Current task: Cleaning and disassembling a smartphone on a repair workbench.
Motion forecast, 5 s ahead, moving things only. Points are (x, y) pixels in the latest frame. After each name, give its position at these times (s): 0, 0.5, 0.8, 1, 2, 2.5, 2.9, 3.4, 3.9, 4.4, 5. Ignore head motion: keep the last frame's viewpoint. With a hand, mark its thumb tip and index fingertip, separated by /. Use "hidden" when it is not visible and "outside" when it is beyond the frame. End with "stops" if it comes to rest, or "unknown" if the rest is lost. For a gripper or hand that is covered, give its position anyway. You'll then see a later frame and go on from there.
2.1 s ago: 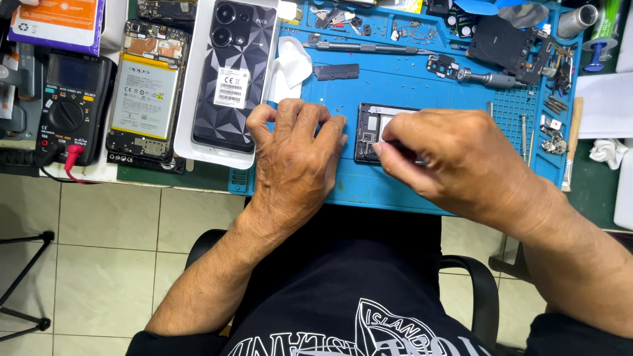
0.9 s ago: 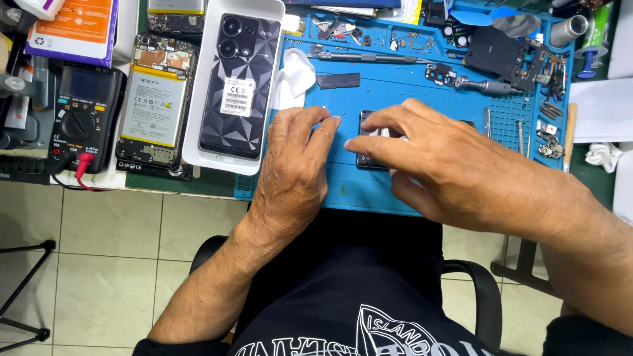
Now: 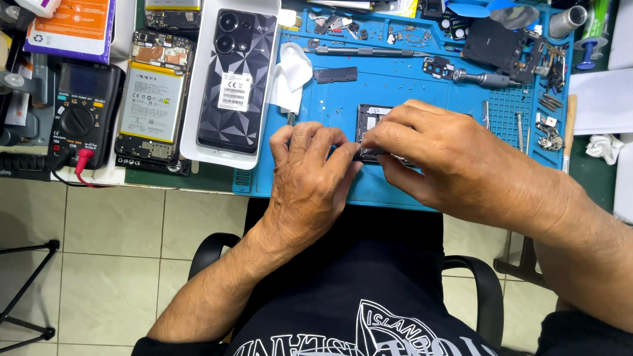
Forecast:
opened smartphone with exposed battery: (378, 121) (378, 121) (378, 121) (378, 121) (419, 125) (416, 129) (418, 130) (421, 131) (417, 126) (413, 125) (410, 127)
grey precision screwdriver: hidden (537, 109) (557, 182) (525, 181) hidden hidden hidden hidden (506, 172) stops
left hand: (356, 156)/(354, 146) (311, 116)/(327, 125) (350, 135)/(357, 121) (361, 150)/(367, 134) (362, 157)/(375, 105) (367, 158)/(374, 117) (370, 158)/(372, 119) (375, 159)/(382, 121) (372, 156)/(372, 96) (369, 162)/(362, 81) (368, 168)/(356, 71)
right hand: (374, 162)/(363, 148) (535, 97)/(543, 81) (546, 176)/(567, 170) (519, 171)/(529, 171) (512, 114)/(442, 109) (514, 106)/(445, 110) (518, 104)/(452, 111) (490, 121)/(453, 115) (388, 154)/(387, 138) (383, 153)/(386, 137) (380, 153)/(379, 136)

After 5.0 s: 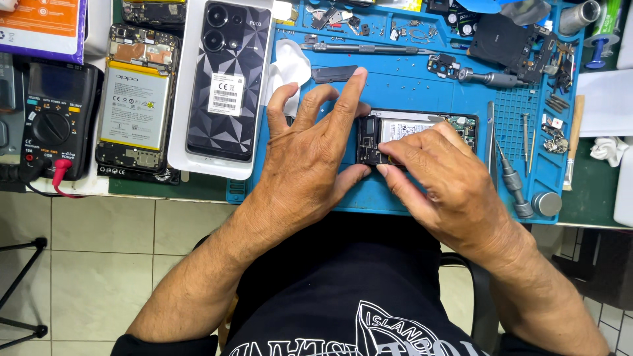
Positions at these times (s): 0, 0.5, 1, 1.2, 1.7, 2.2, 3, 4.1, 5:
black L-shaped speaker module: (368, 146) (365, 147) (408, 133) (444, 130) (391, 177) (367, 227) (334, 186) (340, 183) (346, 188)
green toothbrush: hidden hidden hidden hidden (285, 146) (285, 146) (285, 146) (285, 86) (324, 168)
white cleaning cloth: (291, 67) (291, 67) (291, 67) (291, 67) (291, 67) (291, 67) (291, 67) (293, 92) (292, 91)
left hand: (368, 175)/(358, 76) (366, 173)/(352, 69) (366, 175)/(355, 70) (363, 167)/(365, 84) (362, 198)/(364, 194) (344, 231)/(346, 235) (302, 183)/(281, 219) (261, 121)/(259, 148) (279, 189)/(305, 165)
right hand: (383, 164)/(382, 146) (379, 171)/(383, 155) (415, 164)/(428, 146) (458, 161)/(481, 136) (401, 201)/(409, 182) (373, 248)/(379, 234) (351, 206)/(350, 187) (362, 200)/(361, 185) (401, 199)/(399, 191)

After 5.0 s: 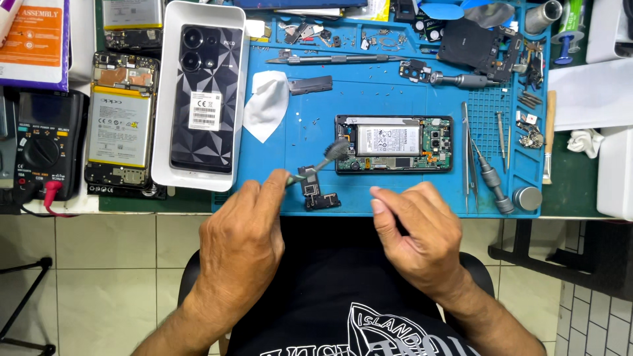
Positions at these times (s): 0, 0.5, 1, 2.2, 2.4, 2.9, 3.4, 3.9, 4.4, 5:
green toothbrush: (302, 175) (309, 163) (315, 157) (316, 174) (322, 176) (319, 176) (322, 185) (323, 175) (318, 175) (332, 182)
left hand: (259, 198)/(282, 173) (264, 204)/(301, 157) (278, 190)/(312, 146) (277, 208)/(307, 166) (287, 210)/(314, 168) (283, 208)/(310, 168) (277, 215)/(313, 175) (274, 190)/(315, 164) (282, 185)/(308, 163) (288, 199)/(322, 171)
right hand: (375, 202)/(373, 193) (372, 172)/(388, 150) (369, 167)/(386, 147) stops

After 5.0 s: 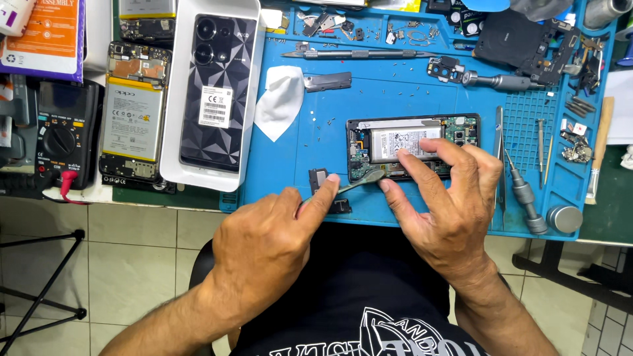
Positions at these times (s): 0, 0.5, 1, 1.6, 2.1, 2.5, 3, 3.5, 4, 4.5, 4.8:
opened smartphone with exposed battery: (412, 148) (413, 147) (403, 151) (408, 154) (405, 156) (413, 150) (429, 157) (432, 166) (441, 174) (429, 175) (431, 169)
green toothbrush: (340, 190) (324, 162) (295, 164) (299, 179) (295, 180) (287, 163) (320, 185) (348, 187) (367, 194) (358, 193) (354, 172)
left hand: (292, 205)/(331, 178) (297, 173)/(315, 146) (277, 205)/(282, 164) (281, 205)/(287, 176) (255, 201)/(273, 171) (270, 190)/(273, 168) (297, 202)/(304, 178) (317, 187)/(330, 167) (335, 196)/(350, 181) (318, 185)/(337, 174) (312, 173)/(330, 161)
right hand: (385, 175)/(403, 153) (384, 175)/(403, 155) (371, 189)/(390, 122) (369, 187)/(358, 113) (370, 188)/(351, 112) (367, 194)/(361, 99) (389, 191)/(421, 92) (397, 199)/(418, 103) (404, 219)/(434, 112) (402, 211)/(420, 114) (401, 207)/(412, 105)

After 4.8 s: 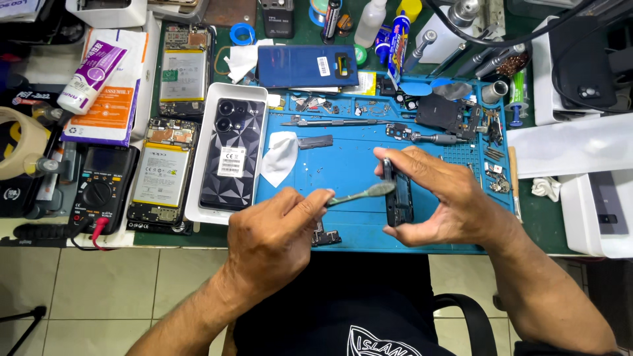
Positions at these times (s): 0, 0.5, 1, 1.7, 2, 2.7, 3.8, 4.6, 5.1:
opened smartphone with exposed battery: (399, 196) (396, 187) (375, 197) (380, 200) stops
green toothbrush: (346, 199) (344, 198) (295, 168) (304, 160) (304, 162) (328, 170) (331, 171) (326, 172) (305, 174)
small translucent squeeze bottle: (371, 23) (371, 23) (371, 23) (371, 11) (370, 12) (392, 153) (387, 156) (401, 116) (362, 32)
left hand: (316, 202)/(329, 191) (321, 208)/(330, 198) (279, 193)/(283, 172) (290, 183)/(290, 184) (294, 183)/(293, 181) (321, 184)/(318, 175) (323, 184)/(319, 175) (318, 189)/(316, 178) (295, 196)/(292, 175)
right hand: (382, 226)/(381, 152) (380, 222)/(379, 147) (354, 230)/(343, 178) (348, 22)/(379, 4) (365, 11)/(384, 3) (406, 162)/(396, 138) (409, 157)/(394, 142) (390, 126)/(402, 97) (363, 20)/(383, 3)

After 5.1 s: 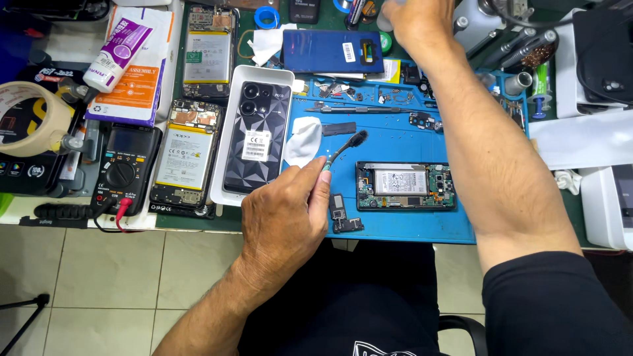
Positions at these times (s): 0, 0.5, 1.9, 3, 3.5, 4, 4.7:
opened smartphone with exposed battery: (405, 186) (405, 186) (411, 181) (425, 184) (429, 185) (433, 175) (434, 158)
green toothbrush: (336, 155) (323, 145) (352, 172) (385, 162) (379, 165) (369, 151) (365, 166)
left hand: (326, 176)/(322, 156) (309, 170)/(310, 163) (332, 197)/(340, 167) (338, 169)/(367, 156) (330, 168)/(363, 156) (327, 172)/(352, 148) (322, 190)/(349, 159)
right hand: (388, 4)/outside (393, 76)/(403, 74) (399, 212)/(413, 145) (411, 213)/(442, 128) (414, 215)/(449, 129) (418, 200)/(439, 135) (413, 187)/(445, 121)

